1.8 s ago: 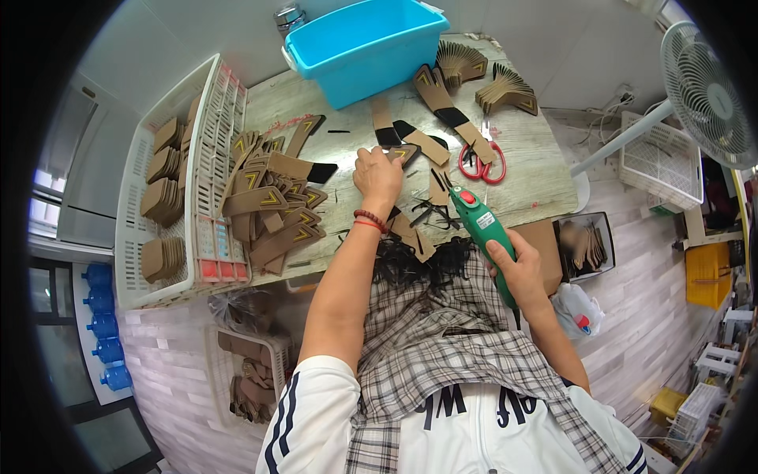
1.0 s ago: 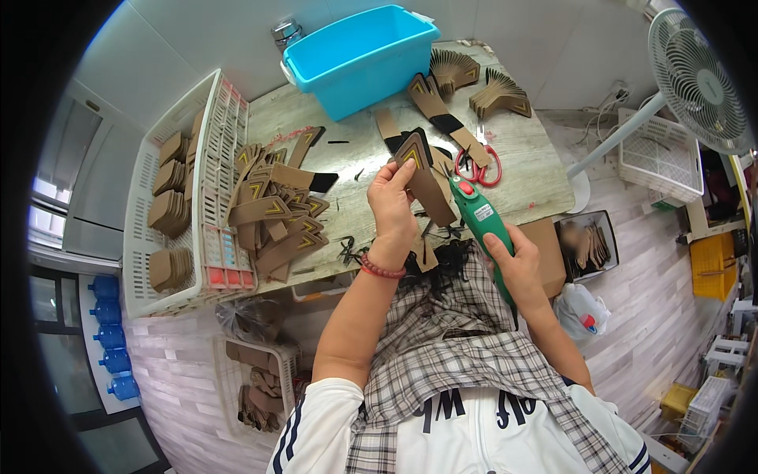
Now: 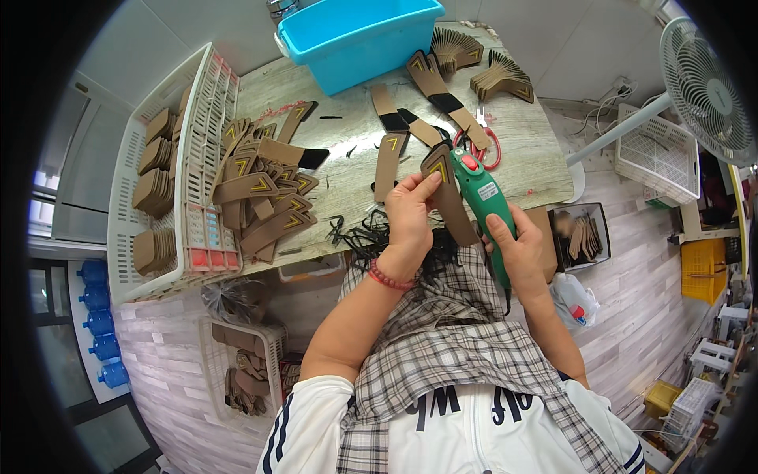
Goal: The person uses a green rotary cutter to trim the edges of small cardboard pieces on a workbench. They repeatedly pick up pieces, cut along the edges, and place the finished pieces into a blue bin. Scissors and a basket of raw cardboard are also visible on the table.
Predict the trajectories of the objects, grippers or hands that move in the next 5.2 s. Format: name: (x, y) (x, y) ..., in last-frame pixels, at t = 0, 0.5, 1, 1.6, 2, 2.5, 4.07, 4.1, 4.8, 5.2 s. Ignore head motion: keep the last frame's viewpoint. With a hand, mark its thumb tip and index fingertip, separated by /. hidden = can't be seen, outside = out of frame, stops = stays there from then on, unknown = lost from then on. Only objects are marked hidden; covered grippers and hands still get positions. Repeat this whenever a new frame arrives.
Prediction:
green electric cutter: (488, 201) (490, 207) (489, 215) (484, 222) (469, 217) (485, 214) (477, 199) (478, 199) (484, 205) (484, 208)
brown strip with yellow chevron: (450, 196) (420, 191) (399, 181) (394, 179) (396, 198) (311, 176) stops
brown strip with yellow chevron: (387, 164) (387, 164) (387, 164) (387, 164) (387, 164) (389, 161) (443, 194) (443, 194) (407, 194) (391, 186)
left hand: (434, 172)/(437, 173) (417, 166)/(422, 163) (406, 162)/(410, 162) (401, 170)/(399, 168) (408, 188)/(407, 187) (386, 160)/(371, 151) (429, 171)/(433, 169) (430, 173)/(434, 171) (409, 166)/(415, 168) (400, 162)/(404, 165)
right hand: (488, 217)/(488, 201) (492, 223)/(490, 209) (494, 232)/(493, 215) (492, 243)/(492, 220) (479, 236)/(479, 215) (491, 232)/(488, 221) (481, 216)/(479, 205) (482, 215)/(480, 204) (488, 222)/(485, 208) (491, 226)/(488, 210)

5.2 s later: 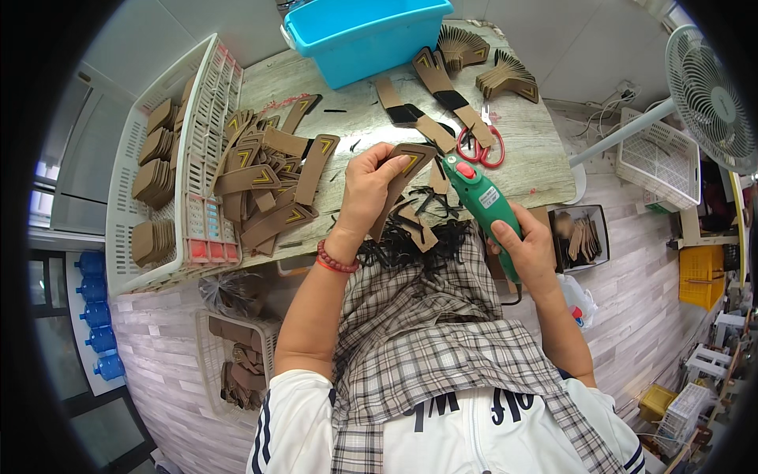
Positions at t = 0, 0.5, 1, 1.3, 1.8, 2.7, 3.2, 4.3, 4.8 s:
green electric cutter: (488, 205) (487, 212) (468, 206) (485, 212) (484, 219) (474, 221) (479, 214) (484, 216) (486, 222)
brown strip with yellow chevron: (397, 180) (394, 168) (397, 183) (309, 178) stops
brown strip with yellow chevron: (413, 225) (413, 225) (413, 225) (413, 225) (402, 221) (427, 174) (444, 195) (415, 205) (402, 187)
left hand: (405, 157)/(409, 160) (400, 158)/(400, 161) (396, 172)/(394, 173) (335, 163)/(324, 152) (405, 206)/(389, 194) (404, 159)/(405, 160) (426, 179)/(428, 179) (409, 175)/(416, 173) (403, 172)/(406, 174)
right hand: (494, 223)/(491, 207) (496, 232)/(494, 210) (476, 224)/(474, 202) (490, 228)/(488, 213) (490, 235)/(487, 225) (480, 241)/(480, 225) (483, 232)/(482, 219) (489, 234)/(487, 220) (493, 242)/(491, 221)

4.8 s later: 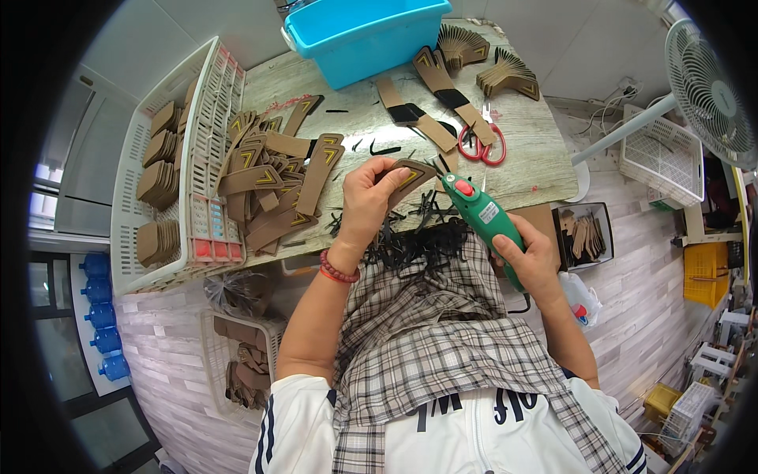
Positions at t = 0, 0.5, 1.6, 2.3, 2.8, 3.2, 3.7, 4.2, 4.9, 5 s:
green electric cutter: (487, 219) (487, 223) (471, 227) (470, 224) (483, 216) (488, 215) (489, 222) (479, 222) (478, 208) (480, 207)
brown strip with yellow chevron: (402, 185) (403, 184) (384, 168) (383, 161) (303, 162) stops
brown strip with black end: (392, 101) (392, 101) (392, 101) (392, 101) (392, 101) (389, 91) (383, 106) (392, 132) stops
brown strip with yellow chevron: (447, 166) (447, 166) (447, 166) (447, 166) (447, 166) (447, 166) (352, 167) (366, 161) (430, 164) (433, 166)
left hand: (404, 170)/(407, 172) (407, 177)/(406, 176) (400, 186)/(401, 182) (409, 179)/(407, 174) (341, 157)/(347, 154) (434, 120)/(416, 104) (375, 151)/(376, 120) (357, 166)/(353, 163) (413, 152)/(409, 149) (418, 155)/(415, 152)
right hand: (494, 239)/(492, 218) (498, 244)/(494, 224) (477, 244)/(478, 232) (474, 242)/(475, 229) (486, 234)/(487, 222) (492, 231)/(491, 223) (492, 236)/(491, 228) (483, 238)/(483, 226) (483, 227)/(483, 212) (484, 226)/(483, 212)

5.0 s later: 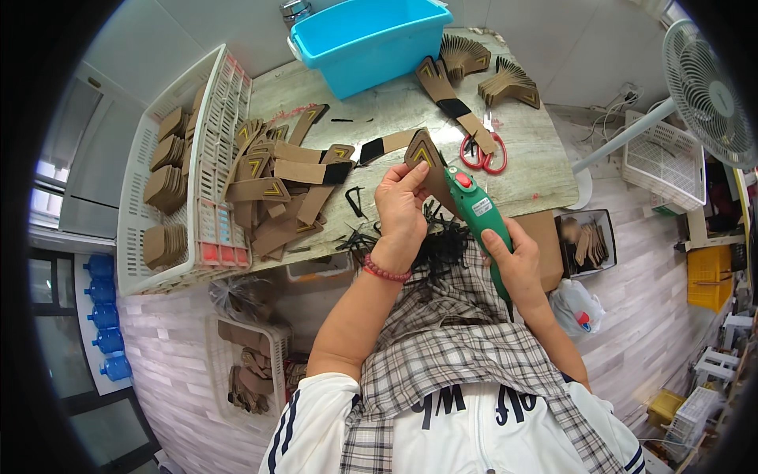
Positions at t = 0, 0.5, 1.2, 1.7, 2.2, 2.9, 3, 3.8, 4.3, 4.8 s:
green electric cutter: (481, 214) (482, 216) (484, 210) (487, 219) (489, 226) (489, 229) (489, 229) (484, 228) (491, 225) (489, 233)
brown strip with yellow chevron: (434, 174) (437, 180) (450, 214) (417, 205) (410, 189) (407, 187) (408, 187) (415, 202) (387, 174) (401, 176)
left hand: (420, 164)/(417, 161) (424, 170)/(419, 169) (438, 193)/(435, 190) (417, 180)/(422, 177) (416, 177)/(419, 177) (414, 177)/(417, 178) (415, 177)/(417, 178) (427, 195)/(427, 197) (370, 182)/(372, 176) (428, 188)/(425, 182)
right hand: (484, 233)/(484, 219) (485, 235)/(486, 221) (487, 228)/(487, 212) (491, 237)/(490, 222) (495, 244)/(494, 228) (495, 248)/(495, 231) (495, 247)/(495, 232) (493, 247)/(491, 231) (497, 241)/(494, 230) (493, 252)/(495, 239)

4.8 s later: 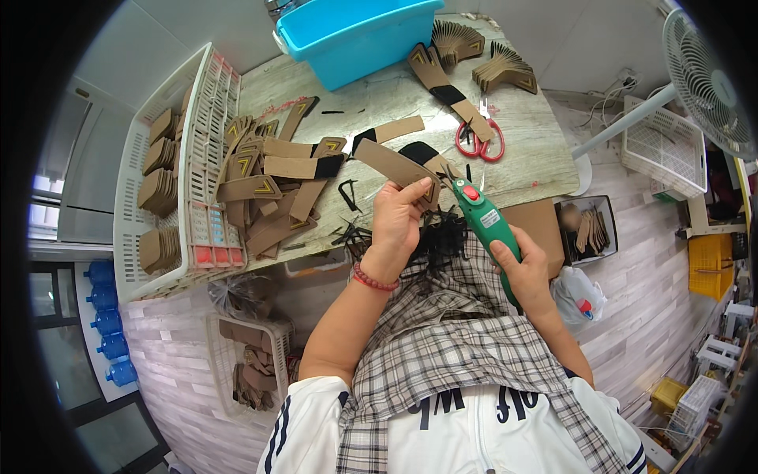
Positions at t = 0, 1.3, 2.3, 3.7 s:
brown strip with yellow chevron: (396, 167) (348, 146) stops
brown strip with yellow chevron: (432, 162) (432, 162) (419, 191) (432, 206)
left hand: (424, 178)/(421, 173) (405, 161)/(399, 162) (398, 171)/(399, 167) (424, 180)/(425, 177)

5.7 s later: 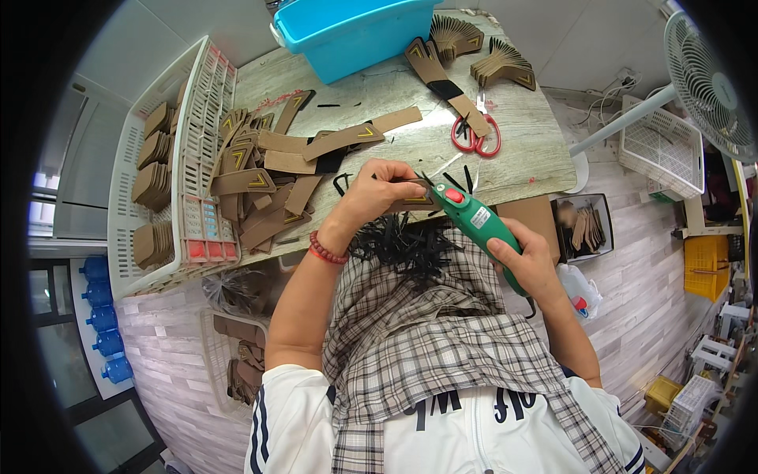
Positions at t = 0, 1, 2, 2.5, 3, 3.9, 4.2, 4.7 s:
green electric cutter: (478, 223) (484, 228) (484, 215) (496, 216) (503, 211) (475, 220) (463, 210) (476, 206)
brown strip with yellow chevron: (410, 199) (400, 152) (399, 158) (319, 147) stops
brown strip with yellow chevron: (424, 63) (424, 63) (424, 63) (424, 63) (386, 54) (379, 158) (398, 164) (423, 170)
brown strip with black end: (459, 105) (459, 105) (459, 105) (459, 105) (449, 103) (421, 137) stops
brown strip with yellow chevron: hidden hidden hidden hidden (394, 83) (393, 170) stops
left hand: (422, 192)/(420, 193) (426, 177)/(425, 173) (418, 187)/(418, 182) (421, 74)/(383, 70) (403, 65)/(356, 54) (380, 160)/(375, 151) (380, 146)/(378, 144) (414, 160)/(411, 159)
right hand: (489, 242)/(486, 226) (489, 247)/(490, 232) (488, 235)/(488, 220) (500, 232)/(500, 221) (506, 227)/(506, 218) (479, 238)/(481, 224) (468, 232)/(470, 213) (479, 228)/(479, 210)

